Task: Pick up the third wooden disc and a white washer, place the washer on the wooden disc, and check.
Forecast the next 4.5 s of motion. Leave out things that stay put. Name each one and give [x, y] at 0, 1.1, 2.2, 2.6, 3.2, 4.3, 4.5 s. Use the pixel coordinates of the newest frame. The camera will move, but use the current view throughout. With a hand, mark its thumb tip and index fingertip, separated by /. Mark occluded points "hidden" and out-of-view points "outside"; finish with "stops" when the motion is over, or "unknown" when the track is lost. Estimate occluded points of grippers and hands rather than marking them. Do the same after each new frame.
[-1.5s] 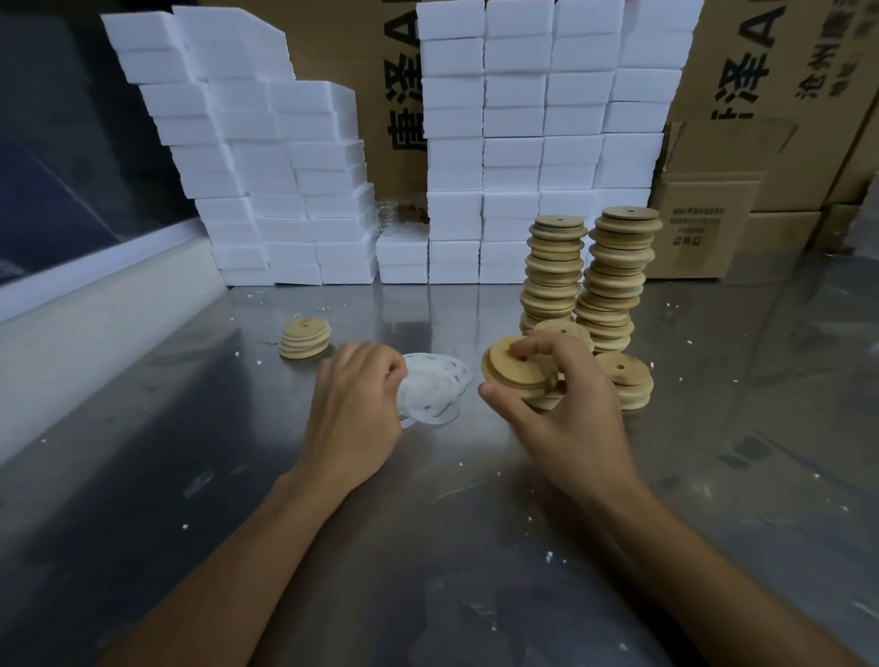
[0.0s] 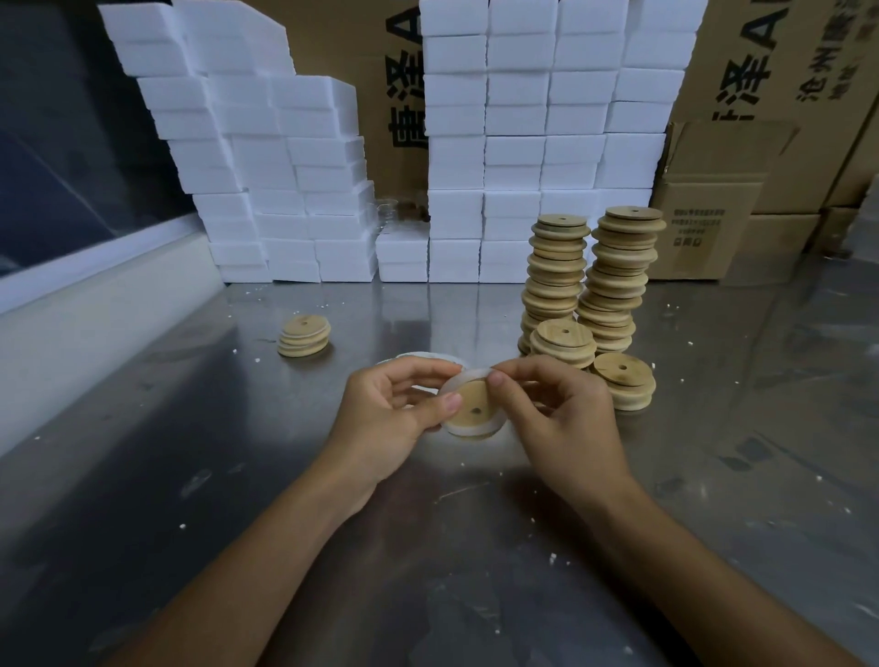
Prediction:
round wooden disc: [472, 406] [459, 418] [451, 419] [454, 420] [449, 392] [456, 400] [457, 400]
white ring washer: [472, 402] [459, 421] [454, 432] [455, 428] [449, 390] [456, 399] [457, 400]
left hand: [463, 400]/[464, 371] [443, 406]/[445, 399] [469, 418]/[469, 391] [460, 407]/[469, 379] [438, 375]/[444, 362] [453, 399]/[446, 388] [450, 402]/[443, 391]
right hand: [493, 380]/[486, 378] [487, 409]/[480, 403] [479, 414]/[473, 411] [481, 413]/[477, 406] [486, 393]/[483, 398] stops

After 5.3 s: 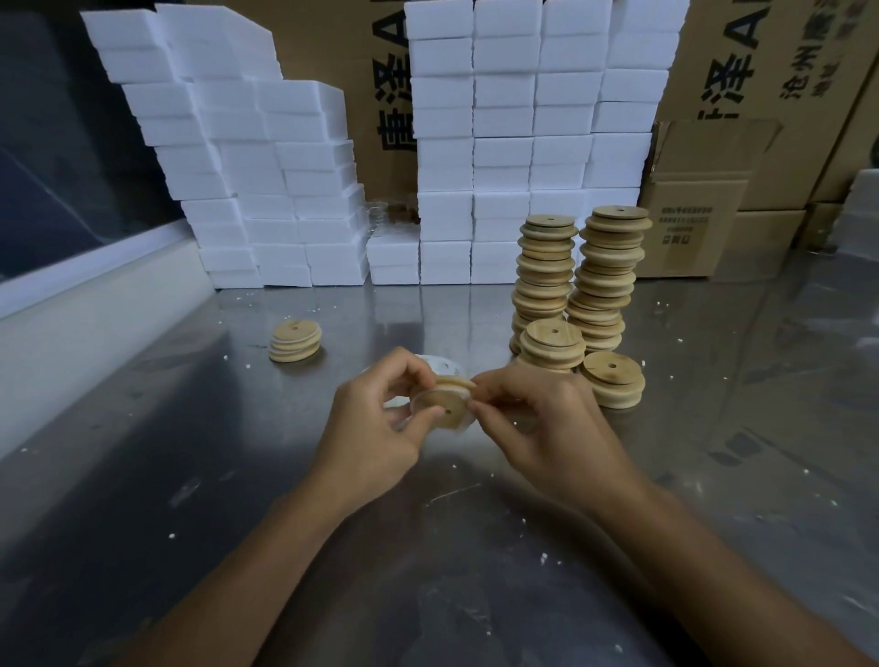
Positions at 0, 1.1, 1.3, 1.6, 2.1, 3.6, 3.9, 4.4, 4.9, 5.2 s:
round wooden disc: [445, 402] [446, 396] [442, 405] [435, 404] [438, 403] [441, 399] [439, 380] [454, 384] [460, 378] [465, 375]
white ring washer: [445, 403] [446, 398] [442, 405] [435, 406] [438, 406] [441, 400] [439, 382] [454, 387] [460, 381] [465, 378]
left hand: [440, 408]/[435, 391] [436, 406]/[418, 388] [449, 410]/[451, 368] [455, 414]/[462, 395] [452, 419]/[456, 393] [448, 418]/[443, 389] [435, 391]/[431, 372] [438, 380]/[415, 384] [431, 385]/[439, 397] [441, 391]/[430, 383]
right hand: [476, 405]/[471, 405] [480, 405]/[475, 400] [472, 410]/[467, 413] [471, 421]/[466, 417] [473, 422]/[469, 416] [477, 403]/[472, 401] [473, 396]/[472, 396] [486, 383]/[483, 394] [484, 376]/[489, 385] [491, 370]/[492, 374]

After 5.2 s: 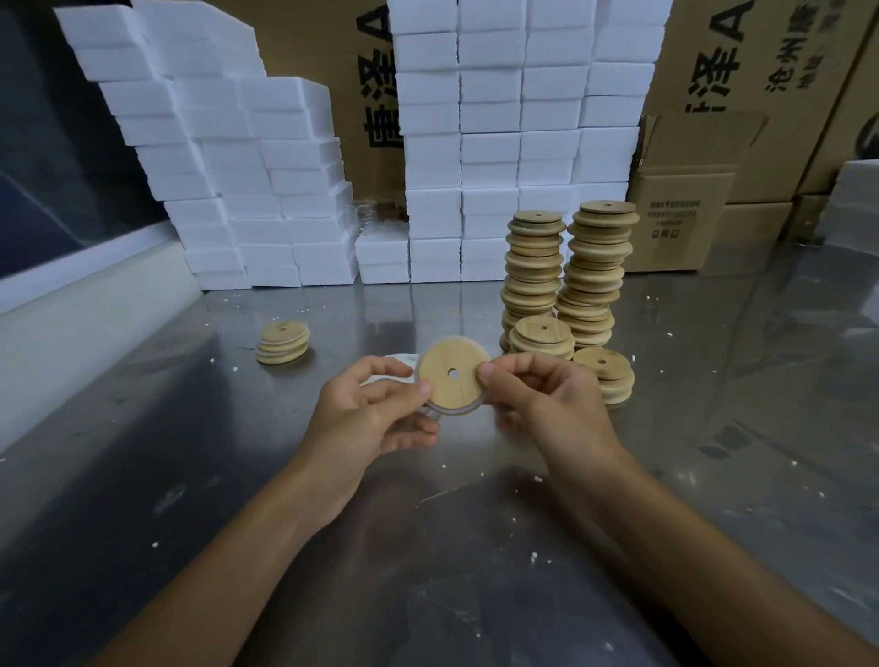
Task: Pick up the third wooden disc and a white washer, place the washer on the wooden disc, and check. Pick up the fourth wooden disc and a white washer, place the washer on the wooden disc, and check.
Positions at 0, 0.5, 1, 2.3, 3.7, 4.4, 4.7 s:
round wooden disc: [452, 374] [442, 387] [283, 339] [274, 333] stops
white ring washer: [452, 377] [441, 390] [283, 343] [274, 337] stops
round wooden disc: [603, 366] [603, 366] [603, 366] [595, 363] [479, 386] [460, 401] [455, 403]
left hand: [429, 390]/[417, 382] [466, 429]/[431, 361] [314, 337]/[274, 336] [308, 340]/[250, 326] [417, 371]/[423, 353] [441, 384]/[443, 367] [441, 386]/[440, 369]
right hand: [479, 368]/[480, 372] [466, 384]/[472, 378] [487, 368]/[487, 372] [568, 376]/[581, 357] [486, 358]/[464, 385] [475, 374]/[471, 363] [477, 372]/[470, 372]

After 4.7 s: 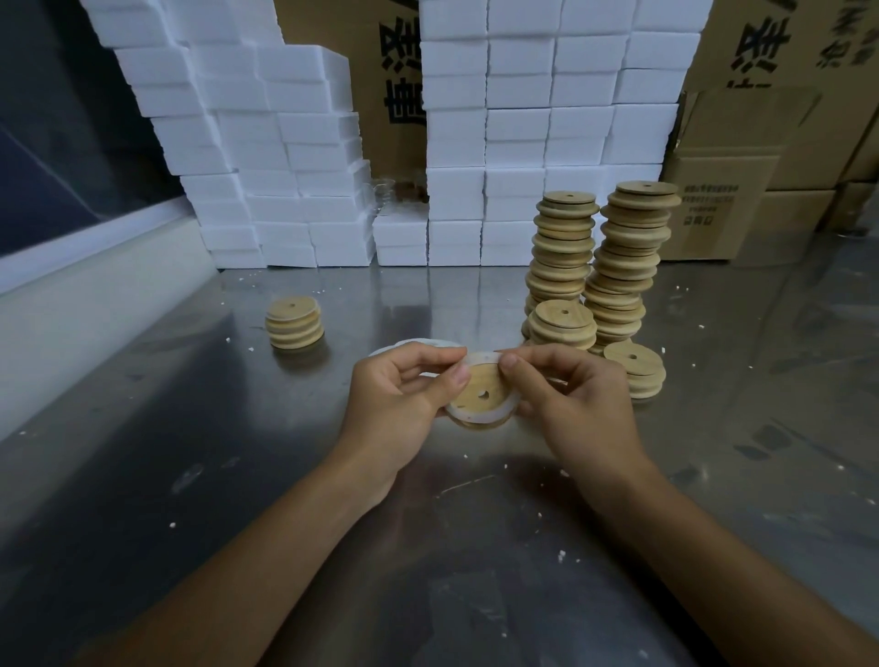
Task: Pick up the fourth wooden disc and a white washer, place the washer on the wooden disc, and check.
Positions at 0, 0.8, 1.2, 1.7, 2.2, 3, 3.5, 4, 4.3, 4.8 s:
round wooden disc: [481, 392] [479, 391] [477, 391] [473, 370] [457, 392] [462, 364] [461, 381] stops
white ring washer: [481, 388] [478, 391] [477, 392] [474, 370] [457, 390] [461, 369] [463, 387] stops
left hand: [466, 373]/[466, 355] [463, 374]/[464, 361] [459, 377]/[460, 361] [444, 364]/[442, 343] [465, 393]/[478, 364] [460, 364]/[446, 344] [479, 382]/[445, 365] [470, 388]/[476, 362] [465, 390]/[468, 360] [471, 392]/[465, 362]
right hand: [505, 360]/[498, 360] [506, 370]/[503, 378] [505, 378]/[506, 383] [510, 376]/[508, 379] [490, 399]/[487, 398] [497, 386]/[497, 391] [486, 382]/[499, 384] [495, 388]/[493, 393] stops

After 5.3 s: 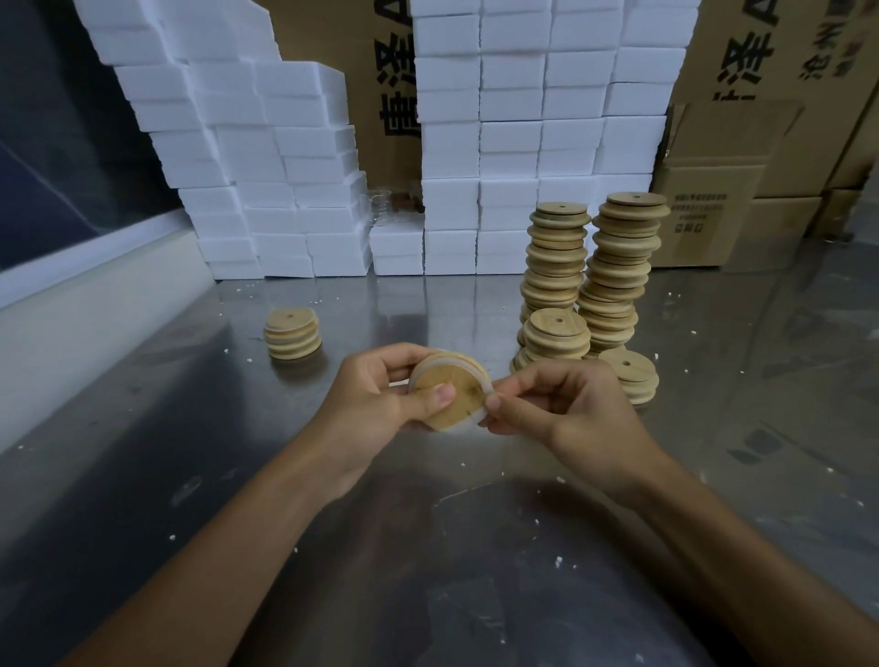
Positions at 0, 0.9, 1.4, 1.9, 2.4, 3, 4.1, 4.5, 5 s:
round wooden disc: [450, 389] [454, 384] [457, 380] [461, 394] [452, 368] [471, 369] [463, 367] [299, 318] [295, 306]
white ring washer: [450, 393] [454, 386] [457, 383] [461, 397] [451, 370] [471, 372] [462, 371] [300, 322] [296, 310]
left hand: [452, 394]/[452, 366] [452, 379]/[449, 371] [451, 371]/[462, 370] [467, 392]/[458, 377] [457, 373]/[438, 367] [457, 378]/[444, 361] [483, 404]/[452, 341] [319, 323]/[272, 303] [312, 303]/[272, 303]
right hand: [491, 403]/[486, 402] [490, 395]/[485, 397] [489, 403]/[484, 409] [494, 377]/[490, 391] [469, 395]/[472, 408] [485, 382]/[489, 373] [483, 381]/[479, 395] [523, 354]/[524, 366] [550, 344]/[549, 357]

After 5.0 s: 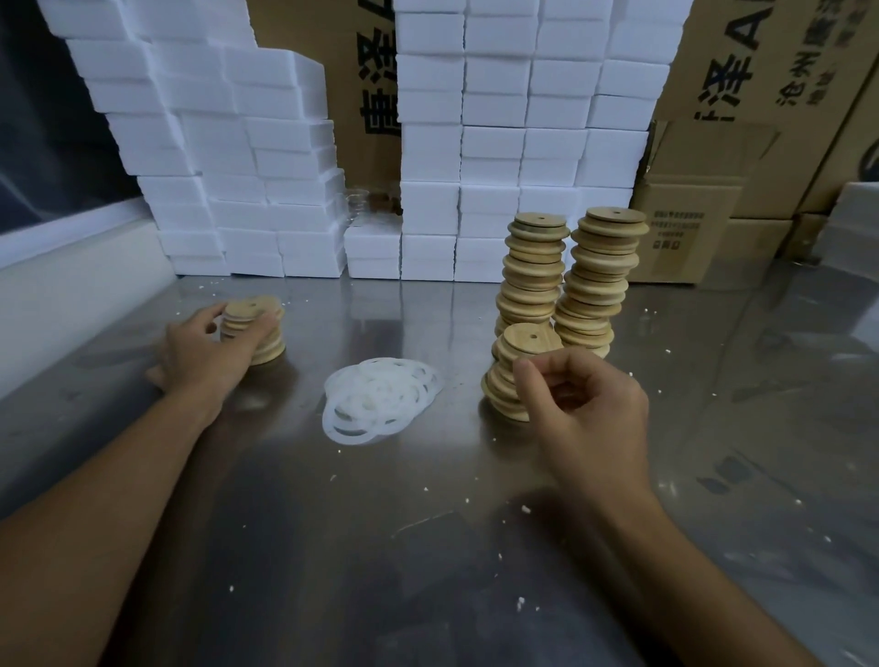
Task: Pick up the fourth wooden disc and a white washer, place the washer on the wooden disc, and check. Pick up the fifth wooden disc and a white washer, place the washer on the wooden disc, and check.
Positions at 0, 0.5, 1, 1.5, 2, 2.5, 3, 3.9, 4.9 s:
round wooden disc: [529, 341] [529, 341] [532, 354] [493, 355] [464, 409] [440, 414] [427, 417] [416, 400] [399, 414]
white ring washer: hidden hidden hidden [361, 390] [407, 388] [435, 413] [424, 410] [418, 399] [404, 415]
left hand: [274, 307]/[233, 304] [284, 329]/[241, 303] [389, 437]/[368, 412] [329, 376]/[345, 378] [379, 385]/[388, 366] [422, 400]/[420, 401] [410, 396]/[412, 380] [396, 395]/[396, 370] [409, 397]/[416, 375]
right hand: [521, 363]/[520, 378] [480, 383]/[497, 324] [536, 373]/[532, 348] [493, 362]/[496, 334] [448, 385]/[446, 391] [459, 382]/[443, 392] [451, 386]/[445, 374] [452, 393]/[453, 401] [435, 407]/[439, 415]

